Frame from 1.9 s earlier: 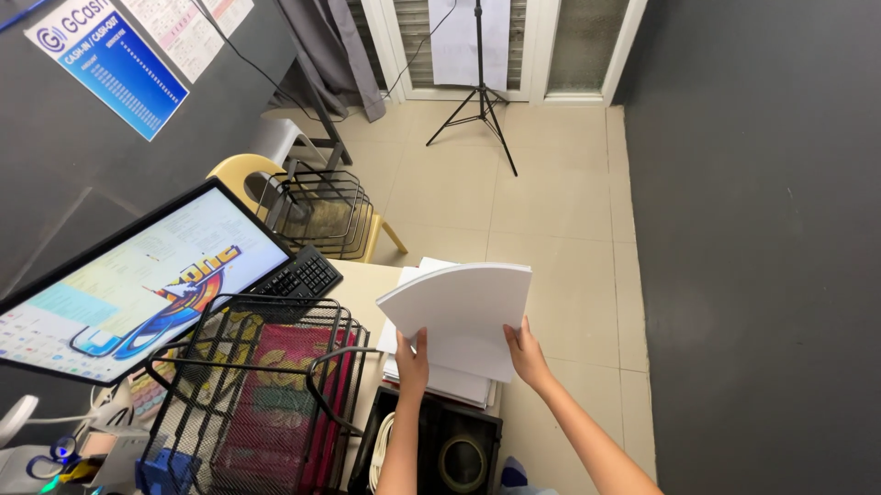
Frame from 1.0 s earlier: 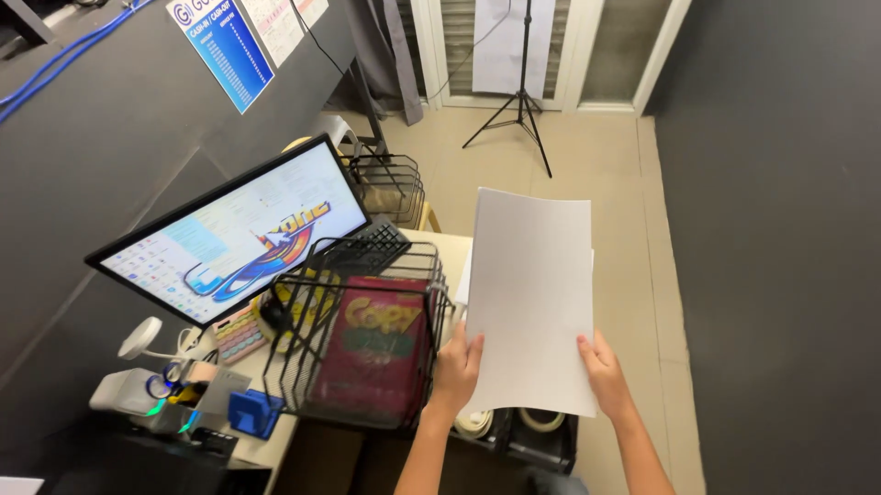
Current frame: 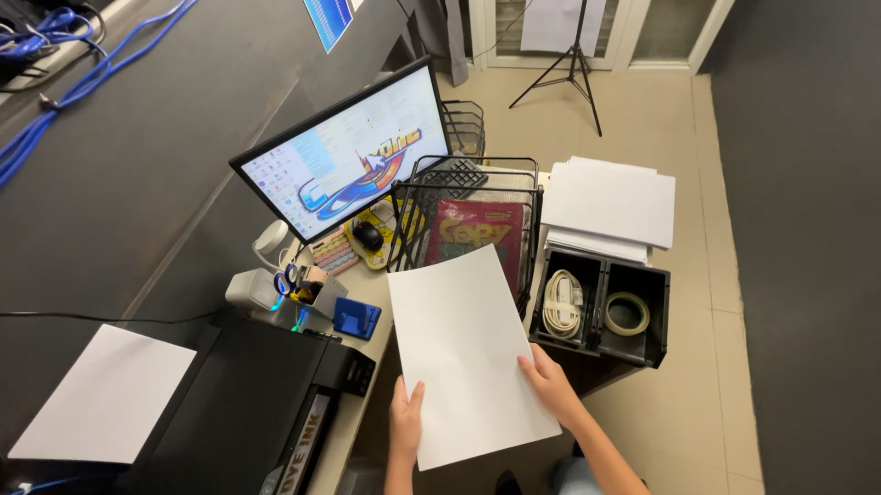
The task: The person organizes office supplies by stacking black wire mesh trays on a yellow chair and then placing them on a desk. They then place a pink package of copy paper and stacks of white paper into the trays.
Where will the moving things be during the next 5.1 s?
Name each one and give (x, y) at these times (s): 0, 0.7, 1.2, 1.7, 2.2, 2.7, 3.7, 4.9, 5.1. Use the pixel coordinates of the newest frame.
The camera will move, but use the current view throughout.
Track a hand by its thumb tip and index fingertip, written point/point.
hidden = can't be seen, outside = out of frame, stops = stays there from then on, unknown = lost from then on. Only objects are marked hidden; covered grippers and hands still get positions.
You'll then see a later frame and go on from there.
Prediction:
stack of long white paper: (468, 357) (441, 401) (457, 416) (462, 421) (472, 408) (470, 413) (467, 346) (470, 271) (466, 266)
left hand: (421, 383)/(425, 373) (400, 442)/(395, 425) (416, 444)/(407, 429) (421, 446)/(419, 429) (427, 432)/(427, 414) (424, 430)/(420, 408) (423, 357)/(420, 338) (420, 327)/(417, 315) (418, 324)/(416, 319)
right hand: (520, 358)/(514, 353) (493, 402)/(491, 382) (506, 414)/(501, 396) (512, 427)/(507, 409) (519, 431)/(515, 411) (517, 438)/(516, 413) (509, 379)/(509, 358) (504, 328)/(504, 316) (504, 319)/(501, 311)

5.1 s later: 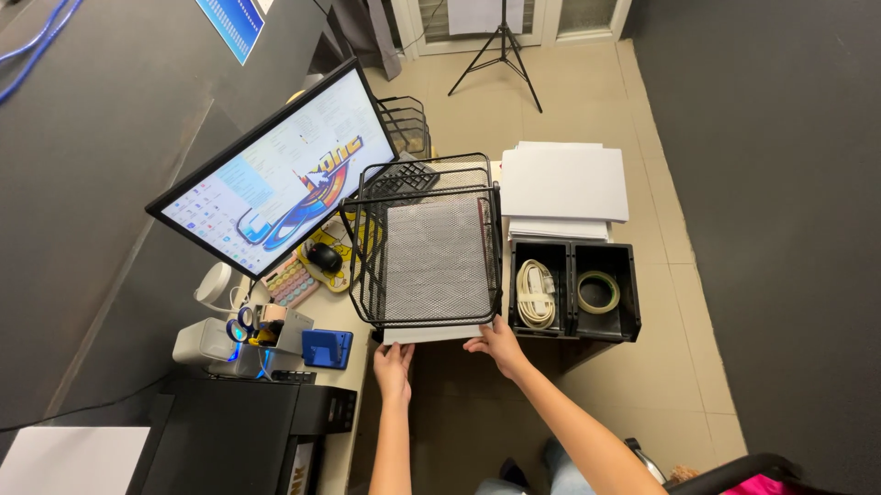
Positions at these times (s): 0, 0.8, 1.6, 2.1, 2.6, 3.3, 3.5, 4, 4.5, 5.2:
stack of white paper: (563, 183) (563, 183) (563, 183) (563, 183) (562, 180) (571, 183) (569, 181) (587, 159) (584, 133) (563, 107)
left hand: (395, 343)/(392, 337) (439, 348)/(432, 341) (581, 252)/(586, 249) (571, 212)/(564, 215) (573, 205)/(564, 211) (570, 201)/(563, 208) (568, 204)/(564, 208) (559, 177)/(566, 172) (552, 154)/(539, 158) (559, 129)/(541, 130)
right hand: (481, 323)/(477, 315) (508, 336)/(501, 324) (629, 244)/(617, 243) (611, 168)/(604, 164) (578, 145)/(579, 134) (593, 152)/(592, 143) (598, 146)/(592, 139) (637, 109)/(611, 98) (617, 87)/(613, 79) (616, 82)/(615, 74)

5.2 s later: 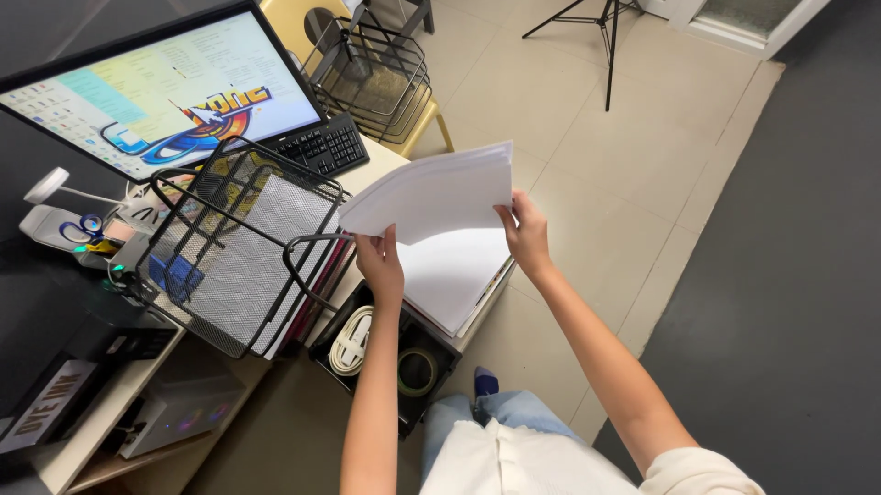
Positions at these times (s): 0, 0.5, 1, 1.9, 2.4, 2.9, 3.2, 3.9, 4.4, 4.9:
stack of white paper: (434, 197) (446, 244) (446, 245) (453, 228) (463, 241) (461, 248) (461, 243) (287, 298) (184, 342) (209, 282)
left hand: (392, 229)/(376, 218) (401, 238)/(383, 223) (401, 241)/(374, 236) (400, 247)/(384, 238) (424, 237)/(397, 231) (422, 244)/(399, 234) (418, 253)/(405, 242) (224, 349)/(219, 332) (124, 361)/(127, 350) (157, 280)/(166, 267)
right hand: (497, 205)/(503, 194) (486, 226)/(498, 205) (485, 221)/(493, 206) (495, 226)/(507, 207) (506, 222)/(522, 201) (502, 242)/(513, 220) (503, 250)/(515, 229) (347, 326)/(349, 299) (210, 359)/(226, 354) (221, 312)/(242, 319)

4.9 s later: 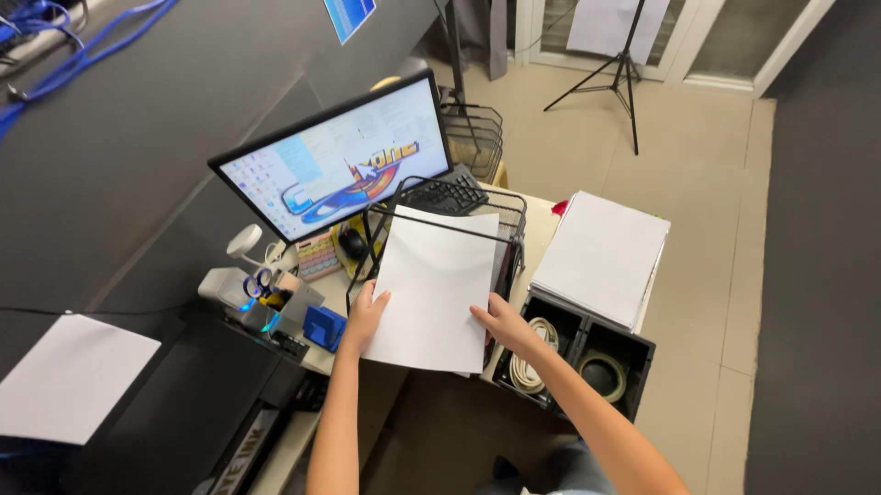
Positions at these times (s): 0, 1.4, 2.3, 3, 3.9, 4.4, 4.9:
stack of white paper: (432, 290) (440, 263) (441, 264) (445, 264) (448, 258) stops
left hand: (388, 293)/(387, 284) (395, 256)/(386, 242) (400, 255)/(387, 244) (397, 256)/(390, 240) (595, 262)/(596, 257) (571, 265)/(550, 247) (593, 262)/(580, 254)
right hand: (470, 306)/(479, 316) (454, 313)/(475, 278) (456, 309)/(471, 278) (455, 313)/(468, 283) (617, 273)/(605, 261) (649, 267)/(664, 257) (642, 255)/(645, 255)

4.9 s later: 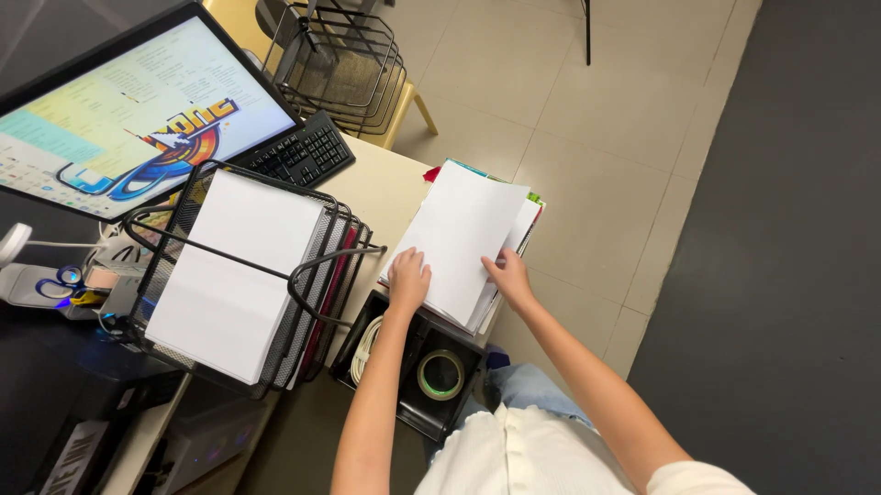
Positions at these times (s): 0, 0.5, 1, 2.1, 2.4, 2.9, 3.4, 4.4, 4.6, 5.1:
loose stack of white paper: (457, 243) (476, 232) (495, 248) (483, 263) (482, 263) (482, 263) (489, 265) (481, 265) stops
left hand: (430, 266)/(422, 253) (447, 295)/(443, 259) (422, 263)/(398, 242) (432, 244)/(409, 247) (430, 240)/(408, 247) (437, 247)/(416, 242) (445, 254)/(417, 250) (439, 248)/(418, 249) (441, 248)/(424, 254) (441, 246)/(417, 252)
right hand: (485, 258)/(495, 253) (517, 239)/(519, 230) (546, 269)/(553, 257) (533, 279)/(533, 272) stops

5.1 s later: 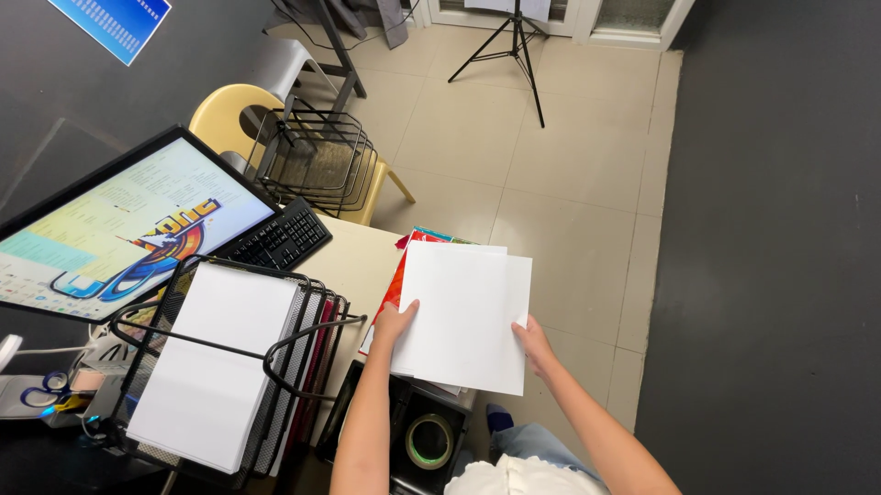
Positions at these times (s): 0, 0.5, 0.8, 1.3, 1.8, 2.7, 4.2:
loose stack of white paper: (461, 318) (459, 315) (443, 302) (386, 278) (439, 309) (394, 277) (409, 277)
left hand: (418, 303)/(397, 311) (420, 306)/(413, 299) (400, 294)/(390, 281) (337, 291)/(330, 282) (404, 311)/(399, 304) (373, 297)/(378, 291) (381, 298)/(347, 291)
right hand: (512, 323)/(509, 316) (511, 322)/(508, 317) (502, 309)/(501, 299) (479, 301)/(476, 287) (474, 300)/(472, 296) (460, 285)/(452, 269) (455, 270)/(465, 256)

